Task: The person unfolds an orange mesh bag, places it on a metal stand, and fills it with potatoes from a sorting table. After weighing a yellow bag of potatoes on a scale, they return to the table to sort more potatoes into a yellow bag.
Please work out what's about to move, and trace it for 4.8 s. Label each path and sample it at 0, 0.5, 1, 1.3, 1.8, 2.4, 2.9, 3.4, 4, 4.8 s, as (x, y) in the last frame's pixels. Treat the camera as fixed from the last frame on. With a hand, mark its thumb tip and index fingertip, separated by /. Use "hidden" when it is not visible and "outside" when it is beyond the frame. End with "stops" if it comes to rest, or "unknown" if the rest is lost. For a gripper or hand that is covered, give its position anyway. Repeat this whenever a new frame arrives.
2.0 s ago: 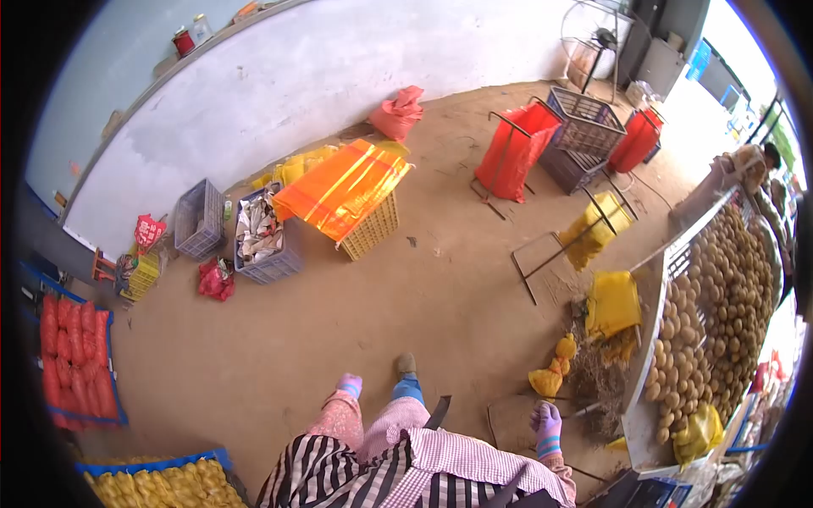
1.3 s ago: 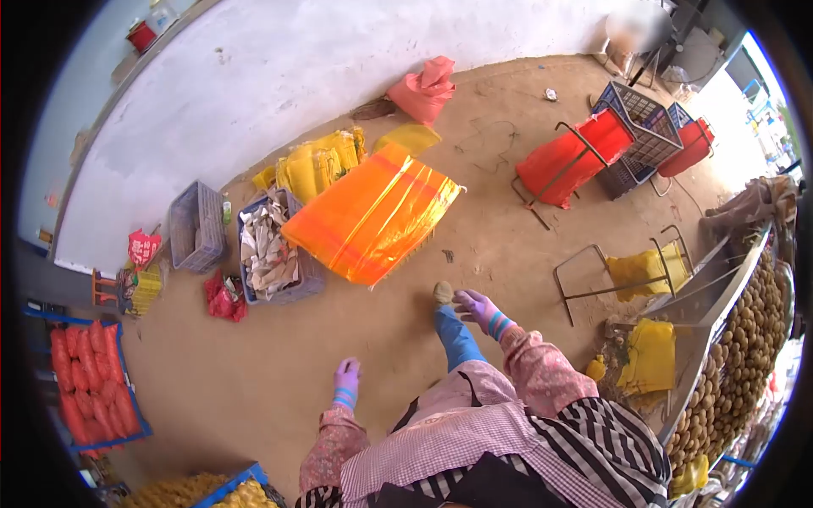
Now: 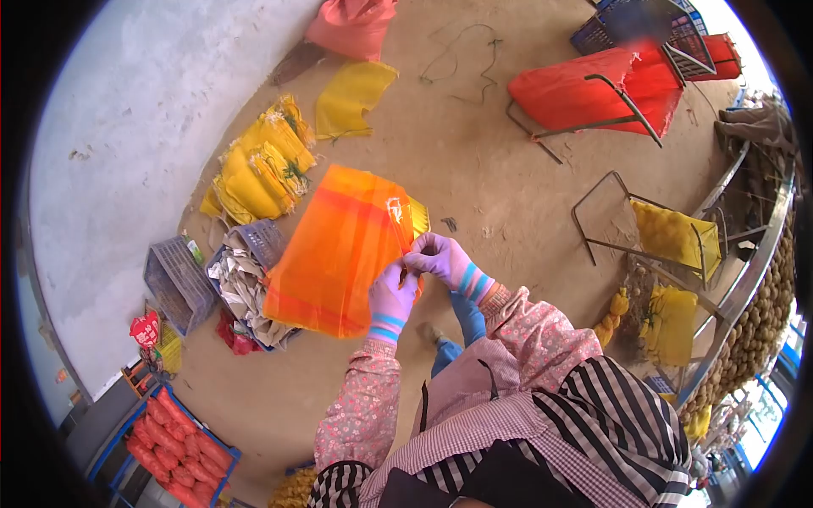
orange mesh bag: (343, 251) (339, 252) (340, 252) (343, 252) (341, 251) (341, 251) (341, 254) (306, 287) (165, 370) (246, 459)
orange mesh bag: hidden hidden hidden hidden hidden hidden (422, 227) (414, 253) (346, 277) (340, 318)
left hand: (414, 270)/(409, 265) (411, 268)/(405, 259) (410, 254)/(403, 252) (410, 249)/(409, 251) (413, 250)/(410, 246) (411, 228)/(409, 228) (411, 244)/(411, 240) (245, 329)/(242, 318) (107, 463)/(108, 456) outside
right hand: (408, 257)/(412, 256) (411, 249)/(408, 252) (415, 248)/(413, 250) (416, 251)/(415, 250) (414, 244)/(416, 246) (415, 246)/(418, 247) (428, 250)/(425, 252) (453, 241)/(454, 246) (465, 237)/(463, 237) (454, 195)/(451, 193)

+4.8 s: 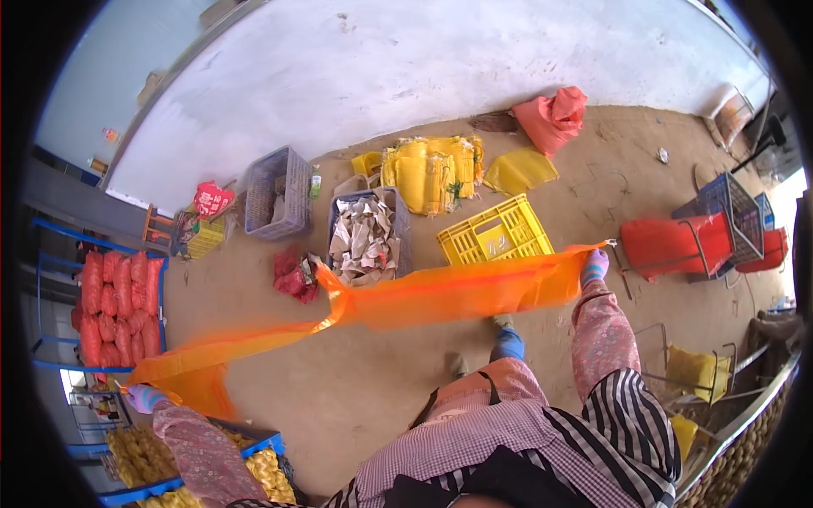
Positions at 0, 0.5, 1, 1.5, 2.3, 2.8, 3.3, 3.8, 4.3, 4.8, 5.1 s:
orange mesh bag: (222, 356) (284, 396) (267, 481) (284, 503) outside outside outside outside outside outside outside
orange mesh bag: (464, 288) (501, 253) (479, 241) (475, 267) (475, 267) hidden hidden hidden hidden hidden hidden
left hand: (123, 383)/(126, 385) (139, 439)/(143, 447) outside unknown
right hand: (594, 244)/(590, 245) (582, 164)/(582, 168) (487, 257)/(474, 234) (466, 269)/(460, 246) (346, 449)/(356, 456) outside outside outside outside outside outside

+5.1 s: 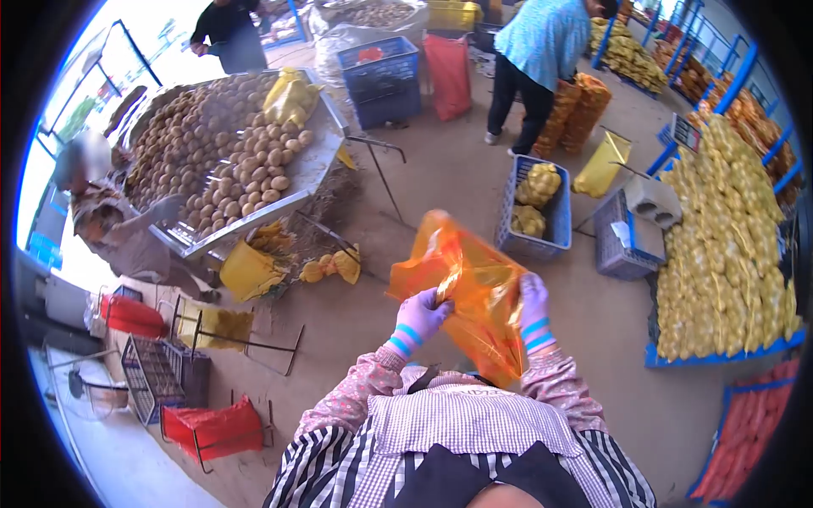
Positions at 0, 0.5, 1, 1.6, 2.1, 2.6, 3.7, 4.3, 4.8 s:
orange mesh bag: (467, 295) (442, 261) (455, 221) (402, 183) (401, 175) (378, 166) (426, 155) (454, 179) (443, 186)
metal bag stand: (366, 213) (366, 213) (366, 213) (364, 221) (358, 167) (355, 190) (382, 223) stops
left hand: (451, 302)/(450, 296) (375, 261)/(363, 251) (355, 241)/(346, 243) (375, 252)/(368, 258) (352, 196)/(355, 183) (349, 225)/(346, 214) (383, 221)/(382, 210) (414, 218)/(418, 209) (384, 225)/(390, 225)
right hand: (524, 274)/(518, 273) (511, 213)/(505, 210) (522, 182)/(518, 185) (403, 183)/(405, 195) (379, 176)/(376, 187) (396, 166)/(394, 159) (438, 188)/(438, 183) (440, 195)/(442, 195) (430, 219)/(429, 213)

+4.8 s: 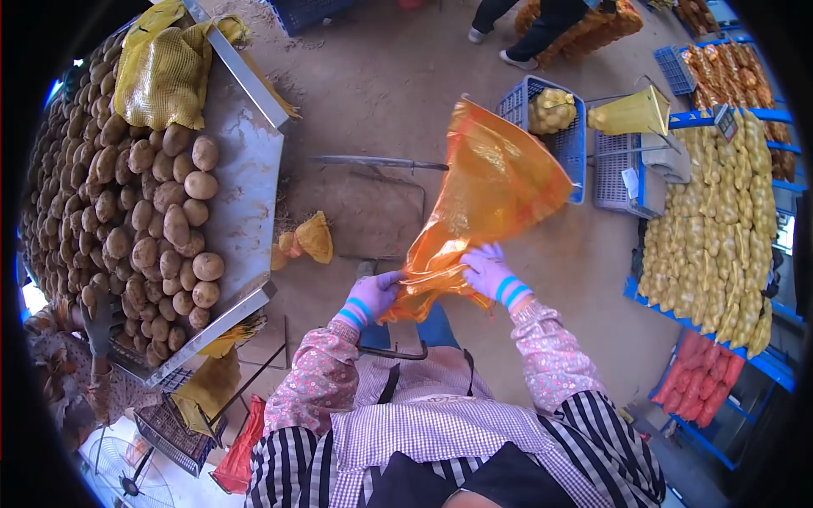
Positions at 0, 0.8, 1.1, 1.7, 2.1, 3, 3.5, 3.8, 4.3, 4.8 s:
orange mesh bag: (483, 203) (405, 221) (396, 186) (385, 183) (384, 183) (397, 228) (379, 237) (377, 242) (373, 250) (373, 243)
left hand: (400, 283)/(406, 275) (327, 224)/(326, 213) (320, 200)/(318, 190) (316, 166)/(322, 157) (320, 174)/(324, 174) (318, 266)/(316, 259) (315, 289)/(301, 273) (307, 298)/(306, 297) (311, 302)/(317, 303) (314, 291)/(318, 288)
right hand: (468, 264)/(464, 253) (420, 209)/(417, 200) (424, 190)/(425, 179) (422, 174)/(421, 163) (416, 169)/(415, 168) (455, 289)/(460, 276) (418, 304)/(423, 296) (407, 318)/(410, 317) (405, 323)/(401, 338) (398, 313)/(406, 313)

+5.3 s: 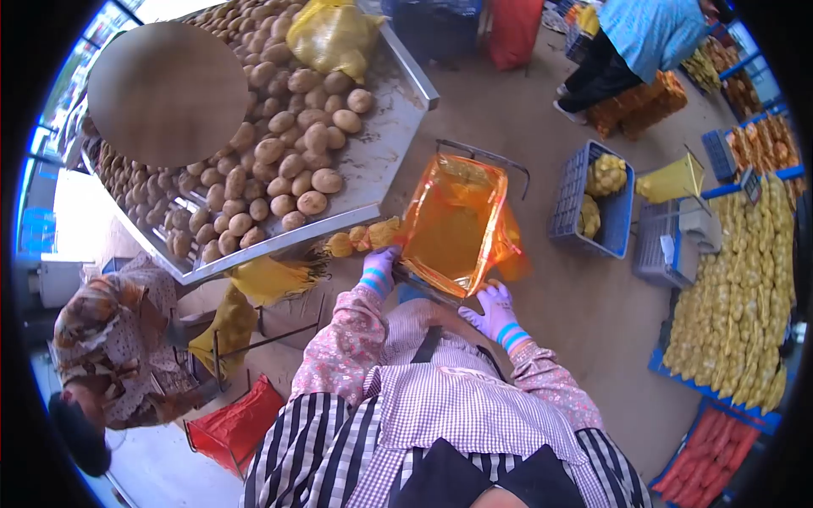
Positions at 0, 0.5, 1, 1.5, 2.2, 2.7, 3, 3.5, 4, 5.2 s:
yellow mesh bag of potatoes: (225, 333) (225, 333) (225, 333) (247, 447) (278, 424) (404, 389) (483, 379) (590, 342) (663, 311) (710, 261)
left hand: (397, 241)/(401, 242) (345, 265)/(344, 258) (193, 436)/(201, 451) (226, 474)/(228, 463) (250, 451)/(257, 436) (367, 398)/(374, 410) (509, 374)/(508, 386) (646, 324)/(643, 337) (716, 288)/(712, 297) (733, 233)/(731, 241)
right hand: (461, 307)/(476, 289) (424, 289)/(440, 279) (436, 298)/(450, 294) (441, 291)/(448, 294) (453, 308)/(459, 298) (492, 375)/(485, 381) (523, 397)/(526, 388) (640, 369)/(631, 368) (708, 339)/(700, 337) (746, 272)/(742, 274)

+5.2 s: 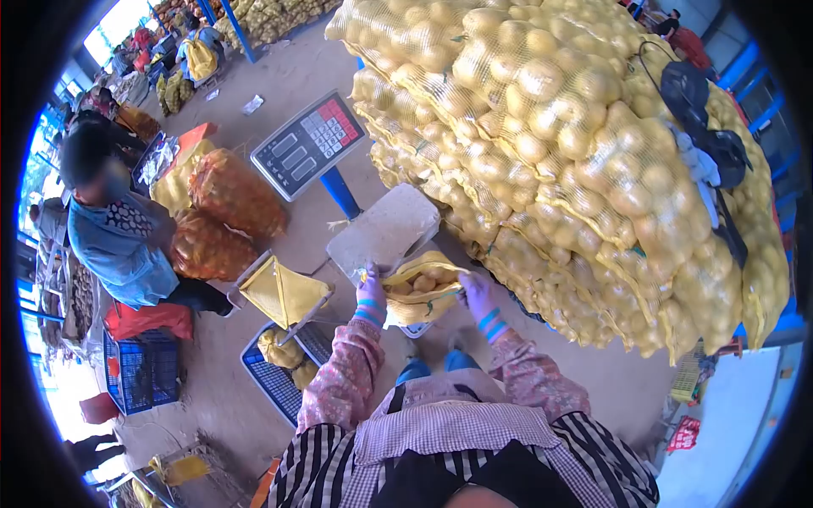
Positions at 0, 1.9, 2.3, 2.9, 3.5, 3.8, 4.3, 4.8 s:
orange mesh bag: (267, 485) (267, 485) (267, 485) (267, 485) (267, 485) (274, 505) (265, 499) (263, 499)
yellow mesh bag of potatoes: (422, 290) (412, 255) (412, 255) hidden hidden hidden hidden hidden
left hand: (371, 262)/(386, 269) (407, 493)/(409, 496) outside outside outside outside outside outside
right hand: (462, 271)/(458, 284) (463, 312)/(468, 314) (386, 398)/(396, 392) (294, 486)/(296, 485) outside/(227, 499) outside outside outside/(217, 505)

